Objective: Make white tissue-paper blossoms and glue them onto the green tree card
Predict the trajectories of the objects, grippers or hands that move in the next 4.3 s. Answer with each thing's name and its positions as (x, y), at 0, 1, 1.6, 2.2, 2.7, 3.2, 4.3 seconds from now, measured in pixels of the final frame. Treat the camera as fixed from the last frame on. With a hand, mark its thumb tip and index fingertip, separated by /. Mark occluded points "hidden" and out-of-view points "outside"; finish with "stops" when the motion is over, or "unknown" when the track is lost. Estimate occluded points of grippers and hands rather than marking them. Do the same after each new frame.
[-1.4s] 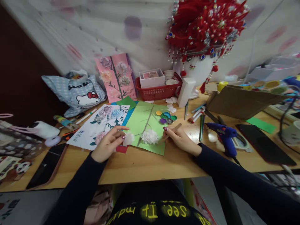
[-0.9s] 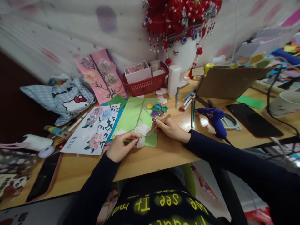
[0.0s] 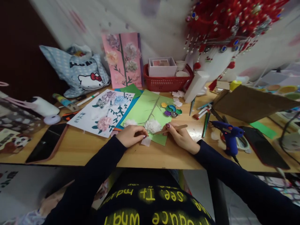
wooden pencil: (173, 129) (177, 136) (168, 146) (167, 151) (164, 152) (167, 149) (175, 148)
left hand: (143, 136)/(147, 137) (150, 131)/(153, 131) (141, 125)/(150, 116) (139, 129)/(149, 115) (140, 131)/(150, 115) (139, 131)/(150, 116) (151, 134)/(155, 128)
right hand: (167, 125)/(162, 132) (172, 131)/(166, 136) (162, 140)/(159, 140) (157, 143)/(156, 143) (155, 144)/(157, 144) (157, 141)/(157, 142) (167, 143)/(159, 140)

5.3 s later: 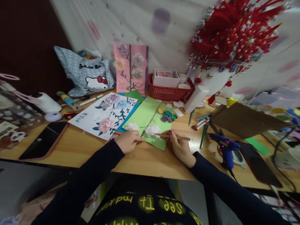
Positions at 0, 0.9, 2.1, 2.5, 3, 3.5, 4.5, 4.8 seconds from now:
green tree card with white blossoms: (150, 122) (153, 121) (162, 138) (160, 138) (168, 145) (167, 143) (156, 140) (155, 138)
wooden pencil: (173, 136) (182, 137) (186, 145) (180, 145) (192, 146) (187, 146) (178, 144) (182, 137)
cluster of small paint pots: (167, 116) (167, 116) (167, 116) (167, 116) (169, 119) (167, 115) (168, 105) (168, 106)
left hand: (136, 140)/(146, 141) (143, 148)/(152, 143) unknown
right hand: (171, 132)/(163, 135) (174, 133)/(167, 131) (176, 146)/(175, 139) (169, 151)/(172, 142) (190, 149)/(186, 146) (188, 152)/(184, 148) (180, 151)/(174, 146) (183, 142)/(177, 138)

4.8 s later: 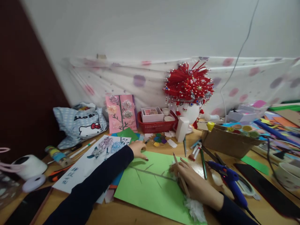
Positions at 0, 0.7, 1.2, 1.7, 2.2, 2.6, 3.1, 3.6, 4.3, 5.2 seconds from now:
green tree card with white blossoms: (155, 182) (160, 182) (159, 176) (157, 191) (149, 201) (163, 212) (169, 196) stops
wooden pencil: (181, 175) (183, 172) (190, 169) (193, 167) (202, 171) (200, 171) (194, 169) (187, 174) (182, 181) (184, 178)
small white tissue square: hidden hidden hidden (123, 175) (123, 175) (123, 175) (123, 175) (141, 219) hidden hidden
left hand: (148, 160)/(145, 151) (149, 158)/(145, 152) (146, 152)/(140, 149) (139, 169)/(135, 165) (127, 188)/(123, 182) (141, 205)/(134, 197) (142, 191)/(133, 197) (144, 209)/(139, 209) (143, 134)/(143, 132) (151, 199)/(149, 175)
right hand: (184, 181)/(177, 178) (183, 180)/(177, 175) (183, 174)/(181, 169) (187, 170)/(185, 170) (193, 167)/(191, 169) (192, 167)/(191, 170) (186, 170)/(186, 170) (181, 175)/(180, 175) (177, 191)/(176, 181) (178, 177)/(174, 171)

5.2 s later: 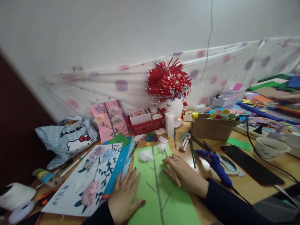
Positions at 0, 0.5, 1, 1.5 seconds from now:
wooden pencil: (173, 170) (162, 168) (147, 166) (148, 174)
blue hot glue gun: (213, 161) (213, 161) (213, 161) (217, 154)
left hand: (144, 198)/(141, 175) (159, 183)/(157, 194) (144, 181)/(141, 191) (144, 186)/(141, 196)
right hand: (167, 171)/(164, 166) (169, 181)/(154, 160) (222, 170)/(228, 166) (210, 159)/(217, 164)

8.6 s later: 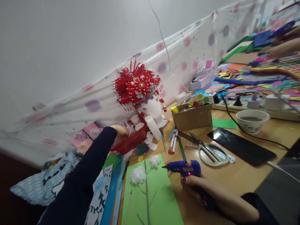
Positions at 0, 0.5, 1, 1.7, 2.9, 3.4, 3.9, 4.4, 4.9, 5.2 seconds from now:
blue hot glue gun: (188, 170) (172, 168) (142, 177) (119, 189) (145, 176) (149, 177) (149, 178) (149, 178) (150, 180) (150, 181)
long translucent glue stick: hidden (115, 123) (99, 156) (69, 166) (149, 140) (154, 141) (156, 144) (158, 146) stops
left hand: (130, 138)/(129, 138) (118, 125)/(120, 126) (96, 173)/(106, 170) (80, 187)/(94, 172) (124, 172)/(130, 170) (126, 174)/(130, 171) stops
right hand: (183, 179)/(185, 183) (166, 178)/(171, 184) (137, 191)/(144, 194) (117, 199)/(124, 200) (136, 181)/(154, 186) (141, 186)/(156, 187) (141, 188)/(157, 188) (140, 188)/(156, 190) (142, 188)/(162, 197) (141, 188)/(160, 195)

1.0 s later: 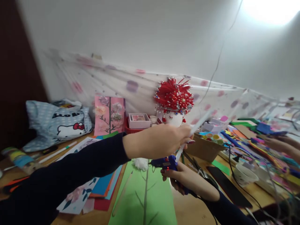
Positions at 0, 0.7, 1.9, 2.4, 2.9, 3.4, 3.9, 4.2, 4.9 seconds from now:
blue hot glue gun: (169, 164) (147, 161) (168, 164) (166, 167) (167, 168) (167, 168) (168, 170) (168, 171) (171, 172)
long translucent glue stick: (192, 133) (188, 127) (192, 142) (190, 145) (194, 148) (196, 150) (198, 150) (197, 150) (210, 152)
left hand: (186, 141)/(183, 143) (172, 142)/(168, 139) (135, 152)/(139, 154) (131, 155)/(134, 155) (131, 158)/(134, 156) (132, 158)/(134, 156) (131, 157)/(134, 155) (131, 156)/(134, 155) (187, 162)/(191, 163)
right hand: (162, 171)/(164, 177) (144, 167)/(148, 172) (160, 164)/(170, 176) (158, 170)/(166, 179) (159, 171)/(167, 179) (159, 171)/(167, 180) (160, 171)/(172, 187) (160, 171)/(170, 185) (164, 173)/(176, 191)

